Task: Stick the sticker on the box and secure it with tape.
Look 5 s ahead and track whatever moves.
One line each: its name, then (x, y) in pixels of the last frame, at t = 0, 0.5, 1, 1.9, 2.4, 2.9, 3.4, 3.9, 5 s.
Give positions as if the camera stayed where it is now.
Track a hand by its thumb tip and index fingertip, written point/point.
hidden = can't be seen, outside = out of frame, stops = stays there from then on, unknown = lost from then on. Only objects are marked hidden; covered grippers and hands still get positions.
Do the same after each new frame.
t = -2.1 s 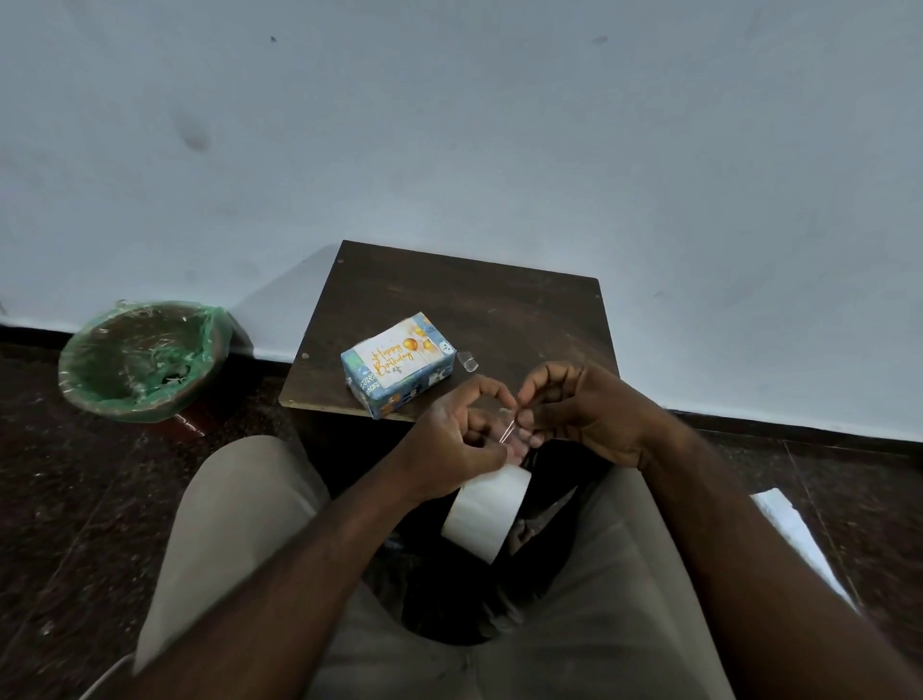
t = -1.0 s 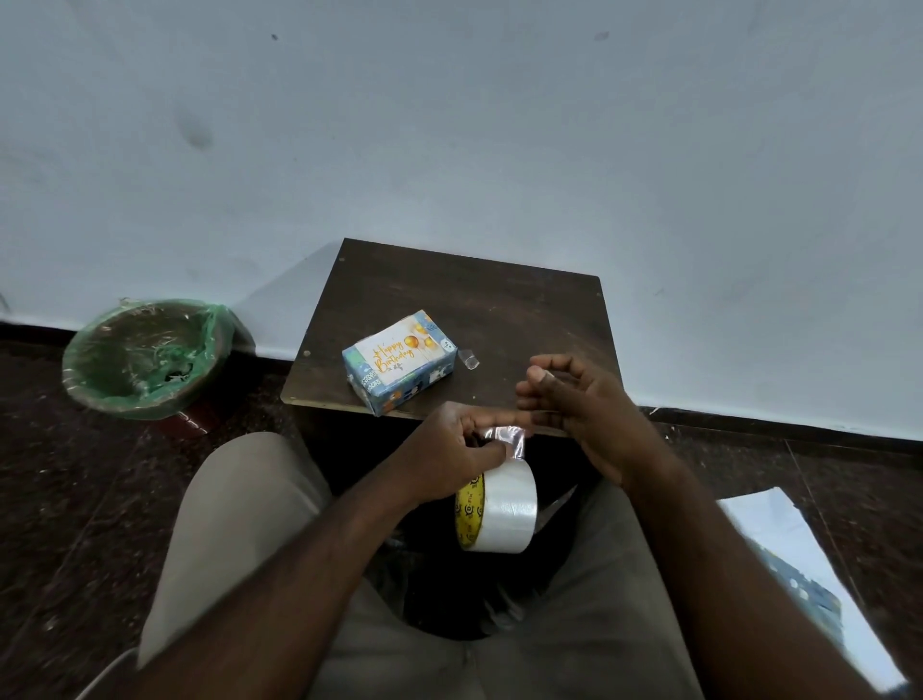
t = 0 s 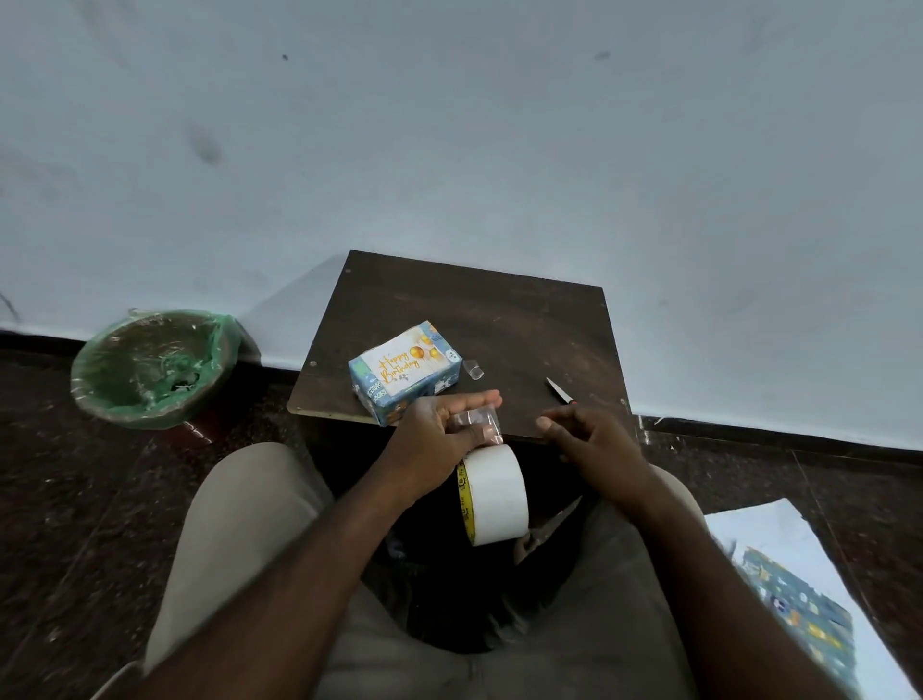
roll of clear tape with yellow core: (493, 495) (487, 500) (480, 499) (475, 520) (473, 520) (476, 548) (478, 552) (475, 551) (477, 512)
scissors with red and black handles: (568, 400) (579, 412) (579, 413) (554, 456) (566, 453) (548, 465) (533, 475) (532, 477) (575, 404)
left hand: (493, 426)/(501, 390) (497, 437)/(505, 398) (492, 439)/(500, 402) (495, 456)/(512, 419) (495, 455)/(511, 423) (507, 480)/(527, 448) (507, 484)/(525, 456) (508, 485)/(523, 455) (492, 455)/(477, 387)
right hand: (535, 423)/(537, 419) (588, 426)/(598, 423) (588, 426)/(596, 419) (581, 468)/(552, 448) (600, 470)/(575, 452) (580, 471)/(554, 457) (565, 479)/(545, 462) (564, 477)/(547, 462) (585, 411)/(579, 393)

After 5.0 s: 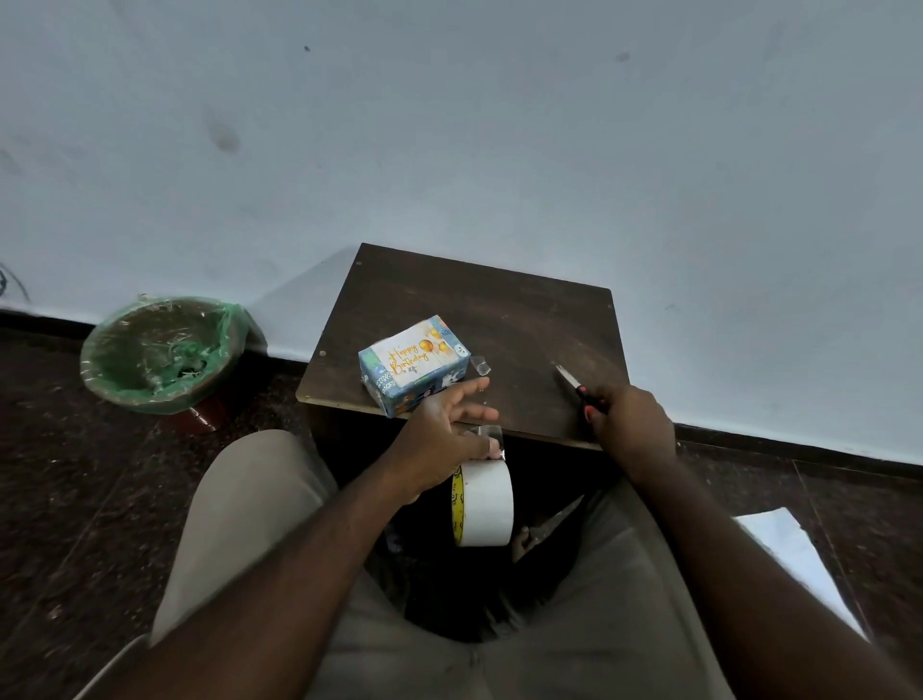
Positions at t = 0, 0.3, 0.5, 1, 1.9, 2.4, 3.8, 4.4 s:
roll of clear tape with yellow core: (482, 504) (484, 495) (483, 491) (500, 450) (547, 400) (553, 394) stops
small cut piece of clear tape: (476, 387) (475, 380) (474, 375) (472, 378) (467, 382) (491, 395) (509, 396) (487, 405)
left hand: (498, 449)/(485, 382) (498, 439)/(483, 372) (498, 435)/(483, 368) (505, 406)/(500, 399) (454, 362)/(477, 382) (433, 349)/(512, 390) (477, 367)/(483, 391) (492, 400)/(496, 400)
right hand: (590, 410)/(585, 392) (595, 412)/(588, 409) (557, 397)/(561, 392) (513, 450)/(517, 384) (531, 425)/(529, 374) (492, 397)/(486, 404) (525, 395)/(504, 403) (509, 391)/(486, 414)

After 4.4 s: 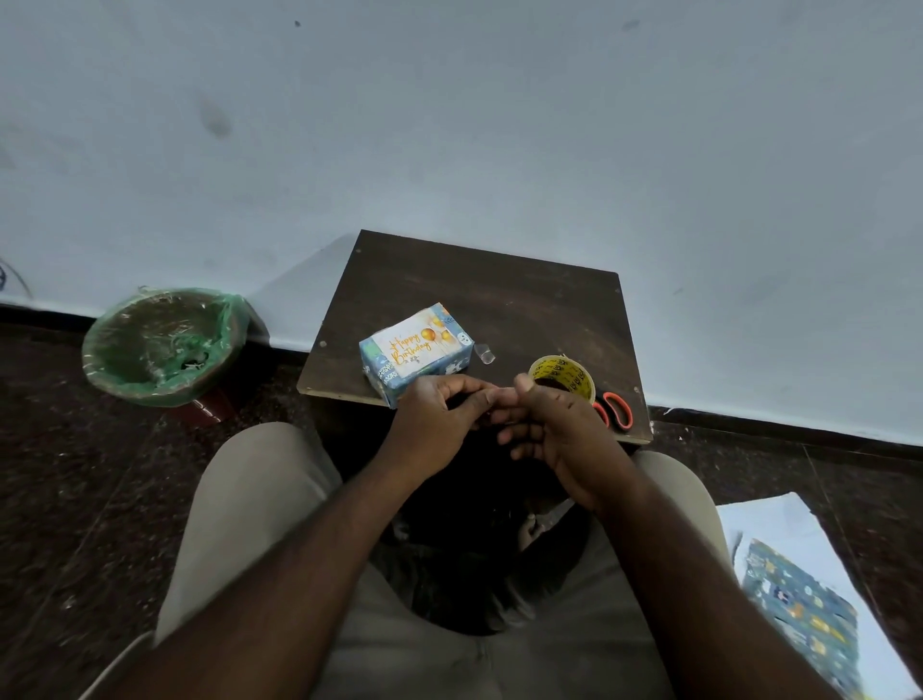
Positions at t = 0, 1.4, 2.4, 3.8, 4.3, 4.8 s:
small cut piece of clear tape: (492, 395) (486, 353) (463, 357) (485, 386) (491, 387) (481, 355)
left hand: (497, 390)/(501, 390) (436, 357)/(430, 328) (453, 353)/(453, 351) (476, 383)/(482, 375) (486, 395)/(500, 384) (471, 360)/(492, 354)
right hand: (515, 381)/(491, 405) (496, 360)/(486, 359) (479, 360)/(469, 361) (490, 385)/(476, 394) (495, 402)/(488, 371) (484, 368)/(479, 351)

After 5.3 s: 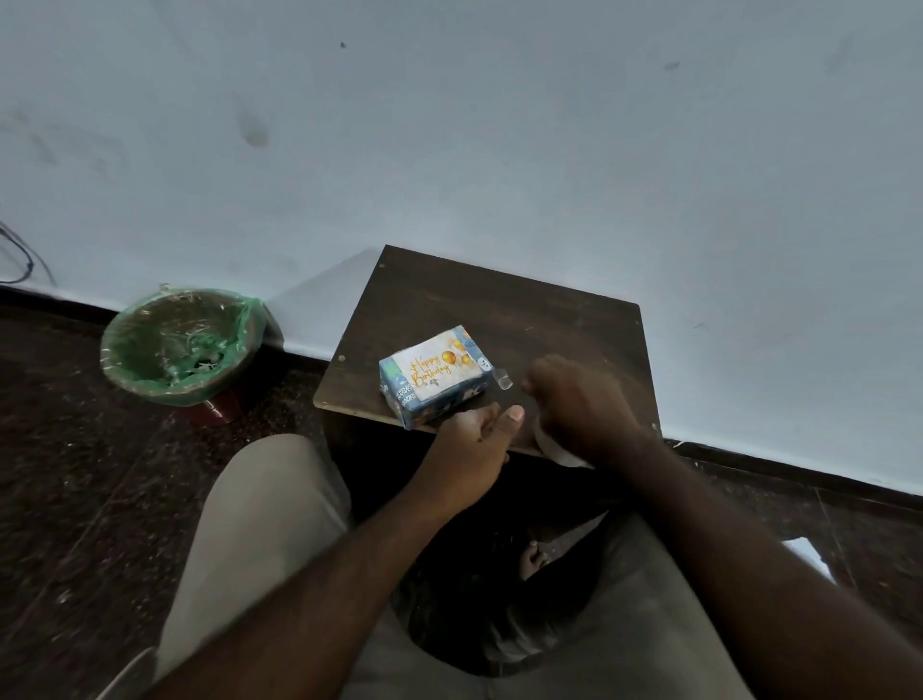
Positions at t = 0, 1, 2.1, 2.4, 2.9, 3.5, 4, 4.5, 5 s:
roll of clear tape with yellow core: (565, 440) (565, 440) (565, 440) (568, 421) (531, 461) (525, 489) (536, 498) (525, 505) (528, 514)
left hand: (517, 404)/(508, 404) (504, 422)/(493, 410) (506, 443)/(500, 432) (504, 451)/(499, 422) (524, 452)/(510, 394) (517, 471)/(513, 414) (523, 474)/(521, 427) (528, 489)/(515, 430) (525, 483)/(520, 430)
right hand: (528, 383)/(532, 387) (540, 348)/(528, 350) (550, 350)/(550, 357) (537, 424)/(531, 384) (525, 434)/(528, 410) (528, 436)/(531, 447) (539, 440)/(538, 432) (535, 450)/(535, 422) (526, 457)/(532, 438)

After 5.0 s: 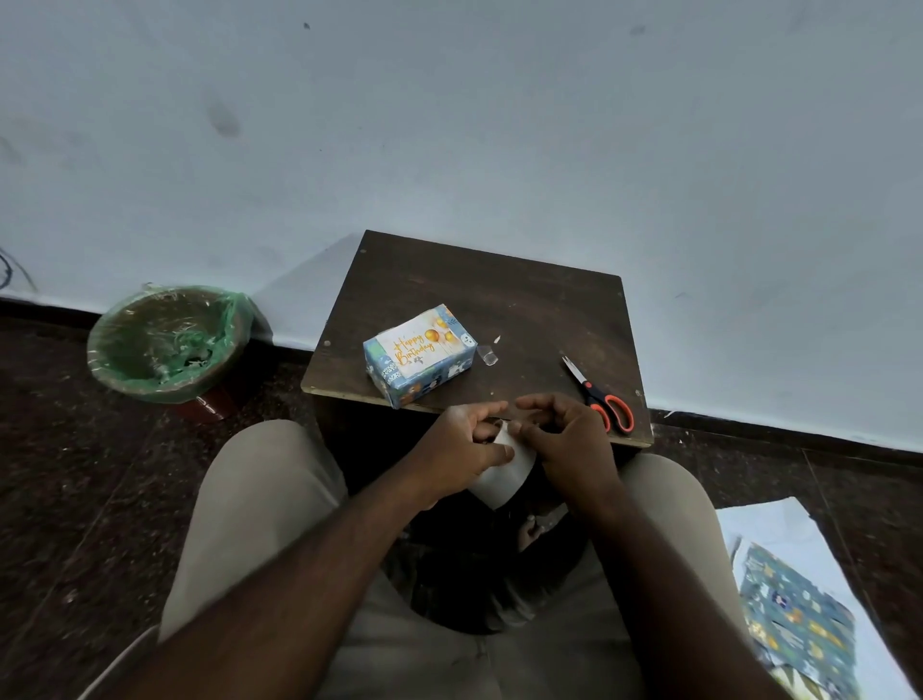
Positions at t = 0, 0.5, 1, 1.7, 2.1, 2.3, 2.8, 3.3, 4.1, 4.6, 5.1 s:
roll of clear tape with yellow core: (502, 466) (502, 458) (509, 495) (506, 496) (498, 501) (504, 503) (527, 502) (532, 505) (548, 499) (545, 500) (534, 486)
left hand: (511, 451)/(506, 402) (509, 435)/(523, 407) (534, 447)/(541, 439) (532, 444)/(540, 455) (524, 446)/(534, 458) (532, 450)/(543, 460) (544, 456)/(547, 385) (551, 462)/(574, 414) (556, 439)/(574, 390) (553, 441)/(572, 407) (539, 439)/(535, 386)
right hand: (511, 426)/(516, 407) (514, 410)/(537, 371) (523, 427)/(532, 378) (546, 430)/(542, 399) (540, 413)/(526, 419) (538, 429)/(533, 414) (546, 427)/(547, 401) (546, 440)/(539, 398) (551, 413)/(531, 393) (558, 405)/(530, 395) (563, 398)/(537, 414)

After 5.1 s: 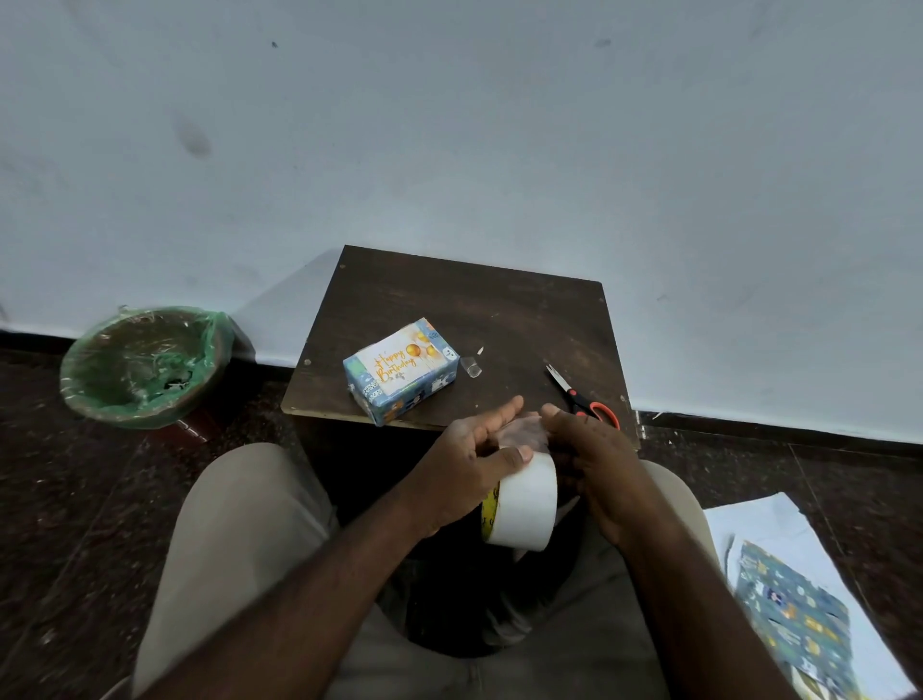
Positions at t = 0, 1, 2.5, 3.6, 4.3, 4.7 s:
roll of clear tape with yellow core: (519, 501) (529, 494) (535, 493) (537, 504) (535, 501) (553, 503)
left hand: (523, 452)/(517, 398) (534, 453)/(518, 361) (514, 418)/(512, 425) (494, 391)/(518, 420) (521, 405)/(525, 379) (557, 456)/(525, 404)
right hand: (545, 409)/(520, 426) (547, 420)/(524, 416) (546, 425)/(542, 403) (543, 431)/(542, 408) (546, 429)/(546, 407) (554, 426)/(556, 407)

